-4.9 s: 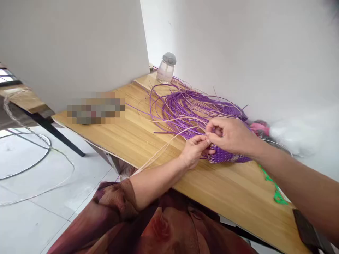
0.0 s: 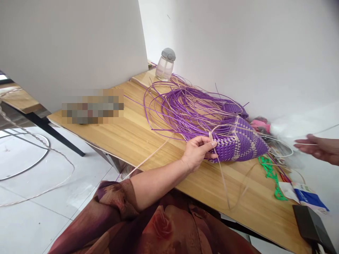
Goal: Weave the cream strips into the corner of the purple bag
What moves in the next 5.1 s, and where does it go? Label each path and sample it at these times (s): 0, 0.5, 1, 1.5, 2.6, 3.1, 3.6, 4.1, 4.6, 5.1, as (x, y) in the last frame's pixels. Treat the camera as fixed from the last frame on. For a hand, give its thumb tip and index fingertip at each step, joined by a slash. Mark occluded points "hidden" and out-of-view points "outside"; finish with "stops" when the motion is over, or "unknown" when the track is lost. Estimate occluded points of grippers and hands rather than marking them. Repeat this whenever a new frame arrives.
purple and cream woven bag: (236, 143) (250, 147) (249, 137) (246, 138) (244, 140) (239, 142) (239, 142) (245, 130) (243, 139) (245, 139)
cream weaving strip: (224, 180) (232, 169) (229, 161) (229, 160) (227, 161) (228, 160) (224, 162) (223, 166) (234, 100) (238, 114)
cream weaving strip: (236, 128) (213, 107) (235, 120) (232, 121) (231, 128) (227, 128) (229, 128) (241, 126) (204, 115) hidden
left hand: (223, 142)/(211, 144) (241, 137)/(223, 138) (242, 128)/(227, 131) (240, 130)/(226, 133) (237, 126)/(223, 127) (232, 124)/(221, 133) (236, 124)/(222, 132) (234, 124)/(222, 133) (228, 127)/(219, 133) (228, 126)/(219, 134)
right hand: (284, 123)/(291, 137) (224, 123)/(212, 123) (240, 117)/(235, 122) (238, 117)/(232, 123) (235, 126)/(245, 131) (228, 126)/(233, 132) (229, 126)/(237, 130) (230, 151)/(221, 154) (245, 54)/(232, 73) (259, 79)/(232, 96)

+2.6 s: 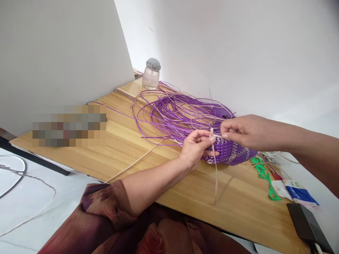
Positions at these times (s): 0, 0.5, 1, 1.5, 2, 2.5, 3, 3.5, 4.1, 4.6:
purple and cream woven bag: (231, 150) (226, 151) (226, 151) (231, 138) (231, 146) (232, 146) (237, 136) (229, 149) stops
cream weaving strip: (216, 173) (217, 171) (214, 175) (214, 178) (217, 108) (224, 120) (158, 162) (177, 133) (195, 107) (198, 110)
cream weaving strip: (218, 136) (214, 136) (216, 136) (227, 135) (190, 124) hidden hidden hidden hidden hidden
left hand: (222, 137)/(210, 136) (218, 133)/(209, 142) (221, 134)/(209, 141) (219, 133)/(210, 142) (215, 135)/(208, 142) (215, 134)/(207, 142) (214, 136)/(207, 142) (214, 135)/(208, 143) (215, 133)/(209, 143) (218, 139)/(209, 143)
right hand: (221, 134)/(231, 139) (215, 135)/(221, 139) (215, 135)/(223, 138) (219, 161)/(211, 164) (221, 65)/(212, 82) (238, 87)/(216, 102) (194, 156)/(191, 154) unknown

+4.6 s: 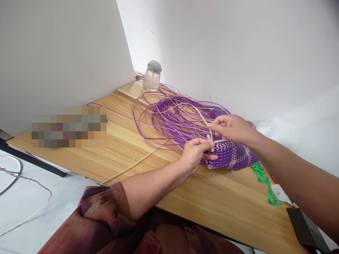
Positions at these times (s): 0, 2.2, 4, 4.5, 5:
purple and cream woven bag: (231, 153) (233, 157) (234, 152) (235, 153) (230, 161)
cream weaving strip: (199, 113) (192, 121) (191, 117) (182, 119) (176, 127)
left hand: (219, 142)/(209, 146) (220, 145)/(213, 146) (210, 148)/(204, 148) (216, 149)/(209, 149) (220, 151)/(209, 149)
right hand: (204, 127)/(214, 131) (217, 141)/(219, 146) unknown

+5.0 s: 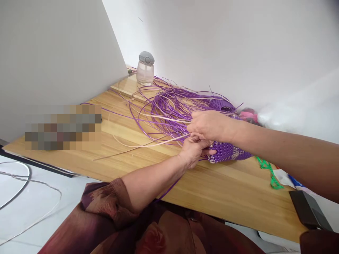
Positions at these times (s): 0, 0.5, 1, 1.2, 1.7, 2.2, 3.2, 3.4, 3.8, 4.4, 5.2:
purple and cream woven bag: (229, 150) (233, 145) (231, 144) (232, 145) (235, 144) (230, 144) (247, 136) (247, 136) (239, 150) (232, 150) (233, 150)
cream weaving strip: (172, 120) (173, 120) (172, 123) (182, 120) (184, 121) (196, 97) (178, 123) (179, 126) (191, 111) (192, 119) (200, 116)
cream weaving strip: (156, 144) (158, 130) (155, 128) (152, 140) (153, 142) (151, 146) (151, 150) (151, 151) (149, 158) (146, 156) (149, 154)
left hand: (218, 140)/(207, 140) (219, 137)/(210, 139) (211, 135)/(208, 135) (212, 132)/(209, 137) (218, 133)/(209, 138) (215, 129)/(208, 137) (217, 135)/(209, 139) (219, 136)/(210, 141) (218, 141)/(210, 144) (211, 140)/(206, 145) (211, 140)/(203, 145)
right hand: (194, 135)/(199, 137) (192, 133)/(195, 134) (189, 132)/(192, 134) (200, 122)/(209, 128) (207, 127)/(216, 133) (205, 123)/(207, 128) (217, 138)/(214, 136) (213, 133)/(209, 137) (213, 139)/(215, 141) (204, 138)/(204, 139) (205, 140)/(205, 139)

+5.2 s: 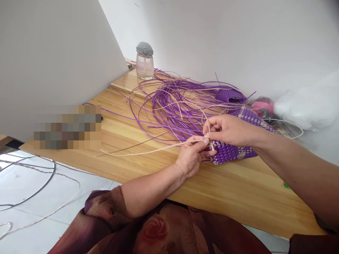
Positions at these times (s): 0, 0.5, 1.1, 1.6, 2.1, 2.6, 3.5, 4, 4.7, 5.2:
purple and cream woven bag: (237, 148) (248, 130) (253, 137) (261, 143) (249, 142) (247, 143) (245, 145) (243, 146) (236, 149) (235, 155)
cream weaving strip: (200, 111) (196, 113) (199, 124) (206, 133) (201, 135) (203, 141) (209, 137) (204, 139) (196, 135) (196, 128)
cream weaving strip: (146, 152) (145, 154) (144, 159) (145, 171) (141, 169) (140, 171) (140, 169) (135, 170) (132, 170) (131, 174)
left hand: (212, 137)/(204, 142) (213, 136)/(200, 143) (214, 148)/(204, 150) (224, 158)/(210, 159) (220, 158)/(208, 160) (217, 156)/(206, 160) (218, 156)/(213, 161) (215, 150)/(211, 159) (215, 153)/(211, 158) (216, 154)/(211, 158)
right hand: (205, 137)/(206, 136) (209, 138)/(208, 125) (214, 155)/(216, 143) (221, 162)/(224, 155) (221, 167)/(225, 169) (226, 176)/(229, 180) (220, 175)/(220, 181) (216, 176)/(216, 179) (207, 145)/(208, 147) (197, 140)/(207, 142)

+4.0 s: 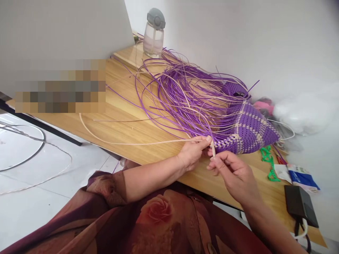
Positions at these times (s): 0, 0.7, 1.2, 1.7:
purple and cream woven bag: (246, 132) (239, 134) (237, 139) (234, 139)
cream weaving strip: (208, 123) (200, 119) (201, 111) (209, 104)
cream weaving strip: (135, 144) (132, 144) (130, 148) (127, 153)
right hand: (214, 157)/(213, 161) (209, 130)/(210, 132) (200, 124)/(210, 127) (205, 98)/(212, 100)

